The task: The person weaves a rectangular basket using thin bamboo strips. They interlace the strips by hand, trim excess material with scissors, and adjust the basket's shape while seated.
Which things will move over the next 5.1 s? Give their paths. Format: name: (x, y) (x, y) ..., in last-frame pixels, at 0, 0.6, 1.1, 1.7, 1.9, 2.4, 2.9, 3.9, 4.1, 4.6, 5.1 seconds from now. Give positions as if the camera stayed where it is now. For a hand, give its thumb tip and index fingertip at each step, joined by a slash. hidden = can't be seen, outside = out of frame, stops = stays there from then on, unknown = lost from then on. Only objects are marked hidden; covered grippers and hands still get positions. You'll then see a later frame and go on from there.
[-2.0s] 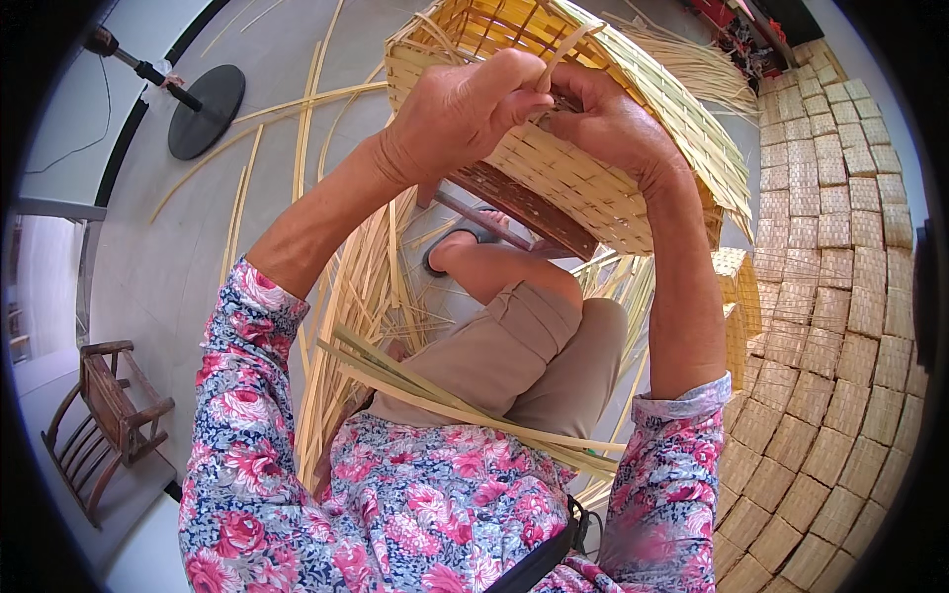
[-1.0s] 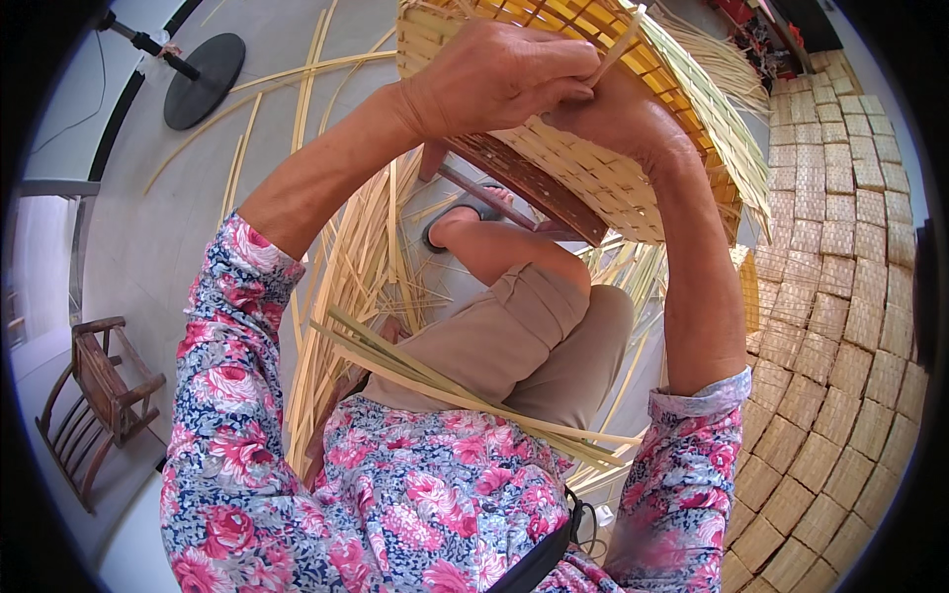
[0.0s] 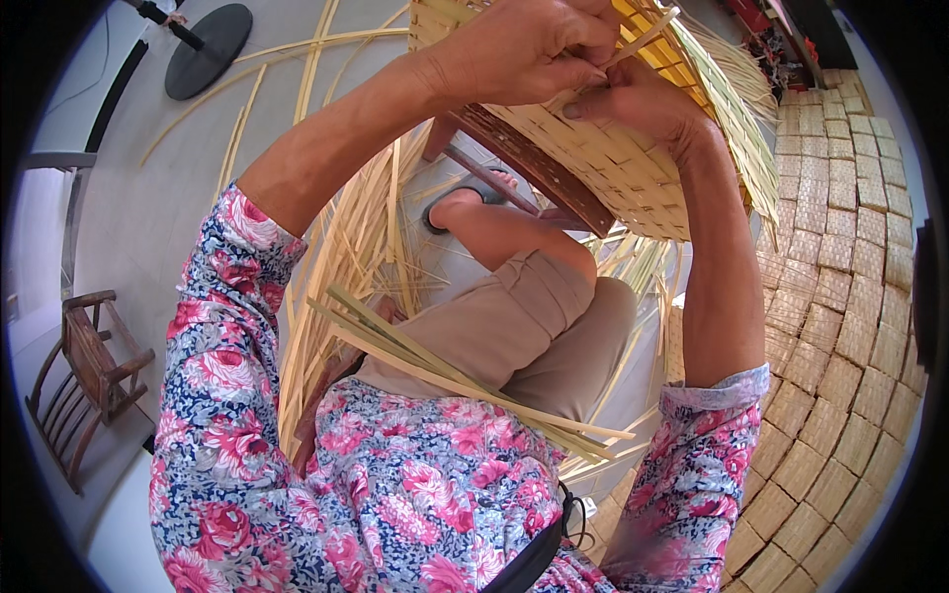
woven bamboo basket with greenish base: (596, 89) (596, 89) (592, 67) (586, 56) (578, 54) (576, 56) (575, 69) (590, 94) (587, 93) (589, 99) (582, 106)
left hand: (599, 74)/(600, 68) (594, 83)/(594, 66) (529, 123)/(516, 118) (467, 100)/(477, 71) (448, 113)/(461, 89) (525, 133)/(518, 125) (525, 146)/(525, 142) (527, 128)/(527, 121) (520, 131)/(518, 125) (521, 125)/(523, 117) (511, 131)/(521, 120)
right hand: (571, 112)/(550, 89) (564, 110)/(544, 78) (561, 94)/(545, 43) (692, 151)/(698, 95) (675, 150)/(687, 90) (655, 159)/(673, 97) (626, 149)/(635, 91) (632, 135)/(633, 77) (628, 133)/(639, 75) (631, 137)/(646, 75) (625, 141)/(639, 75)

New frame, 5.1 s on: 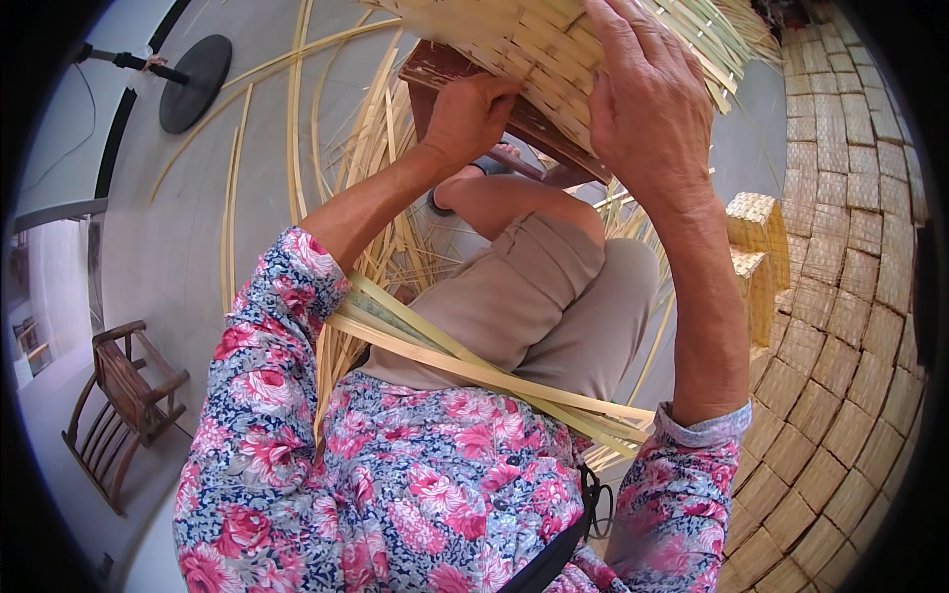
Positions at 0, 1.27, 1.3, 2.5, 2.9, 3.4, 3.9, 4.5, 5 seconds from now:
woven bamboo basket with greenish base: (560, 47) (567, 15) (567, 15) (583, 10) (594, 41) (708, 116) (776, 91) stops
left hand: (506, 98)/(514, 85) (443, 48)/(441, 48) (442, 48)/(440, 48) (459, 117)/(443, 116) (520, 88)/(516, 94) (598, 251)/(589, 148) (867, 271)/(851, 192) (594, 256)/(608, 238) (608, 259)/(613, 250)
right hand: (619, 75)/outside outside outside (723, 6)/(732, 4) (697, 125)/(685, 87) (656, 328)/(716, 260) (874, 286)/(869, 274) (669, 321)/(664, 320) (712, 298)/(729, 301)

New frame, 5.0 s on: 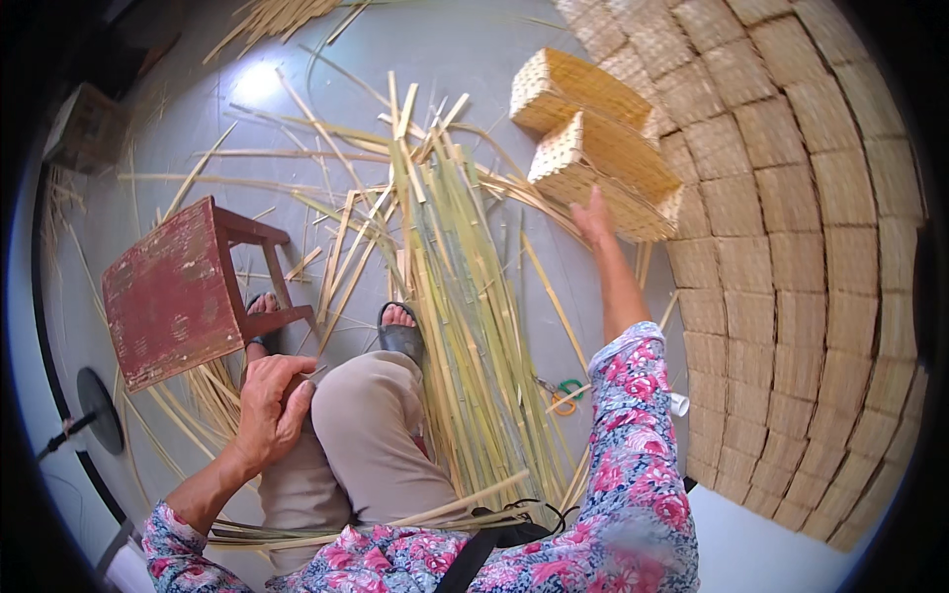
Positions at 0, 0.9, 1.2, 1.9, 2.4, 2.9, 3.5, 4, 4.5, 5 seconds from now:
unfinished yellow basket with long upright ribs: (605, 175) (616, 205) (629, 194) (175, 196) (160, 261) (214, 381) hidden hidden (157, 339) (157, 339)
small bunch of green and tan bamboo strips: (378, 525) (378, 525) (378, 525) (378, 525) (378, 525) (308, 491) (315, 501) (330, 507) (346, 521) (335, 546)
left hand: (308, 386)/(311, 367) (301, 389)/(308, 375) (283, 394)/(290, 387) (167, 420)/(138, 400) (131, 306)/(111, 279) (163, 412)/(137, 380) (233, 501)/(231, 493) (238, 515)/(242, 506) (285, 542)/(287, 516) (219, 445)/(224, 435)
right hand: (576, 207)/(600, 188) (582, 223)/(596, 224) (638, 229)/(645, 238) (286, 188)/(255, 179) (284, 150)/(219, 147) (435, 460)/(432, 439) (437, 476)/(450, 469) (460, 477)/(460, 467) (456, 461)/(446, 443) (456, 406)/(461, 395)

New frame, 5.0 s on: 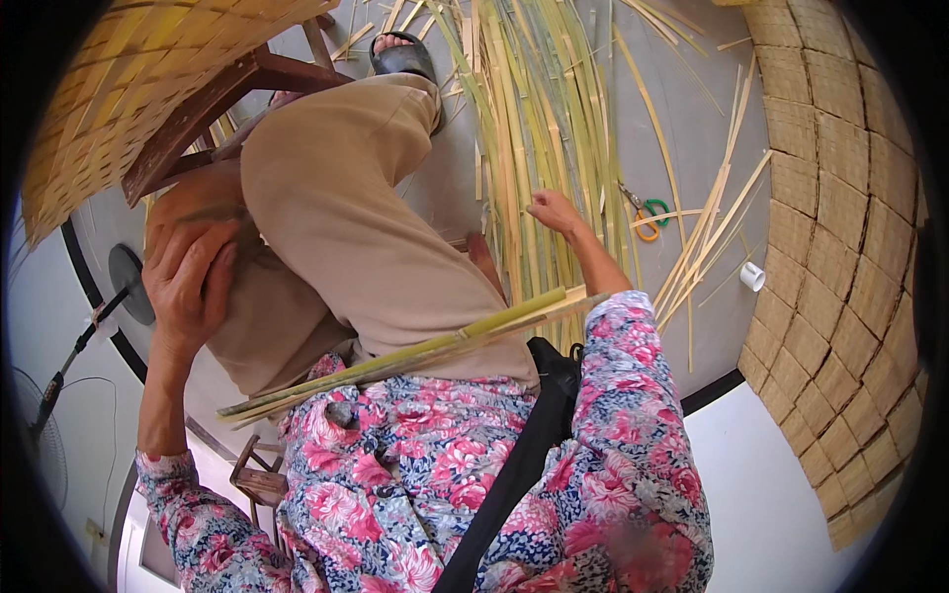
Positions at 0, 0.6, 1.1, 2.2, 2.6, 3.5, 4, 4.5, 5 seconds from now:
bunch of long wide green bamboo strips: hidden (512, 192) (507, 192) (584, 178) (583, 171) (692, 169) hidden hidden hidden
left hand: (221, 252)/(225, 231) (224, 247)/(228, 226) (226, 259)/(225, 237) (212, 282)/(214, 259) (209, 284)/(211, 260) (259, 222)/(257, 209) (326, 139)/(322, 137) unknown
right hand: (524, 207)/(529, 196) (503, 204)/(511, 198) (491, 205)/(499, 199) (565, 170)/(577, 166) (569, 170)/(588, 167) (686, 155)/(674, 146) unknown

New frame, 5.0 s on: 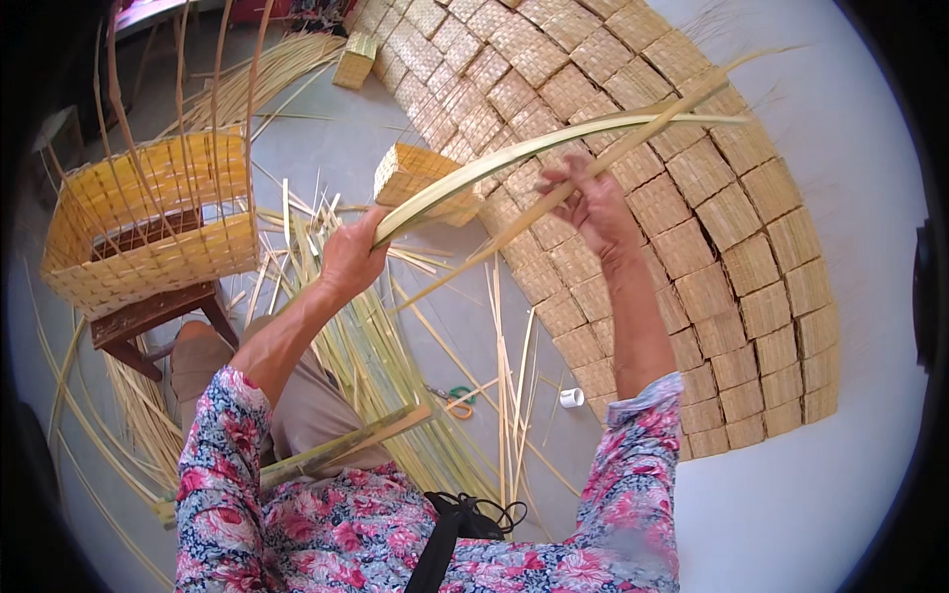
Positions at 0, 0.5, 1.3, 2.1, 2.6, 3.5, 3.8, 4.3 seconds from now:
bunch of long wide green bamboo strips: (541, 142) (473, 137) (410, 158) (276, 293) (230, 308) (268, 310) (269, 312) (303, 308)
single tan bamboo strip: (581, 178) (564, 262) (412, 398) hidden hidden hidden hidden hidden
left hand: (386, 234)/(384, 219) (354, 209)/(352, 204) (395, 174)/(386, 157) (272, 287)/(256, 277) (229, 337)/(213, 321) (267, 330)/(250, 310) (270, 328)/(251, 309) (280, 323)/(270, 309)
right hand: (577, 157)/(568, 159) (537, 276)/(529, 272) (447, 259)/(470, 176) (337, 155)/(361, 121) (200, 287)/(189, 262) (259, 254)/(244, 247) (258, 264)/(246, 239) (332, 269)/(307, 244)

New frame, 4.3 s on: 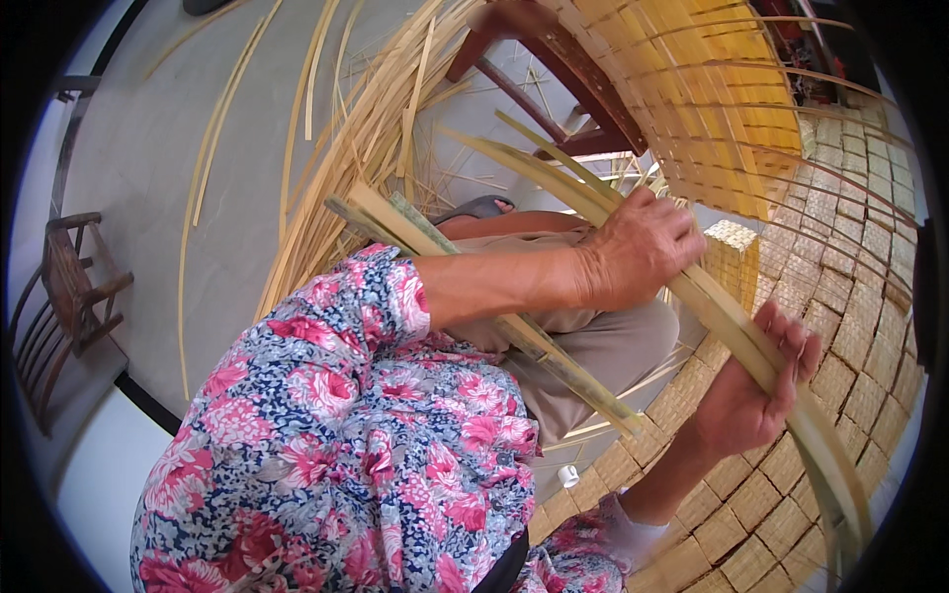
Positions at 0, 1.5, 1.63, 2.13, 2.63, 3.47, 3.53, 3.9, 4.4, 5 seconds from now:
bunch of long wide green bamboo strips: (727, 319) (686, 243) (709, 271) (674, 336) (655, 317) (630, 290) (627, 285) (616, 268) (589, 283) (593, 304)
narrow yellow-green bamboo strip: hidden hidden hidden hidden hidden (651, 273) (649, 271) (642, 237) (836, 452) (663, 466)
left hand: (672, 263)/(687, 249) (642, 395)/(656, 389) (631, 418)/(645, 417) (771, 196)/(811, 97) (726, 145)/(739, 38) (649, 120)/(670, 64) (646, 116)/(663, 66) (640, 109)/(631, 58) (579, 64)/(583, 14) (583, 78)/(590, 24)
right hand: (792, 373)/(811, 341) (707, 241)/(667, 202) (718, 268)/(692, 228) (662, 307)/(641, 265) (641, 285)/(626, 252) (623, 286)/(614, 257) (621, 282)/(613, 254) (628, 279)/(621, 251) (838, 472)/(846, 460) (594, 533)/(589, 538)

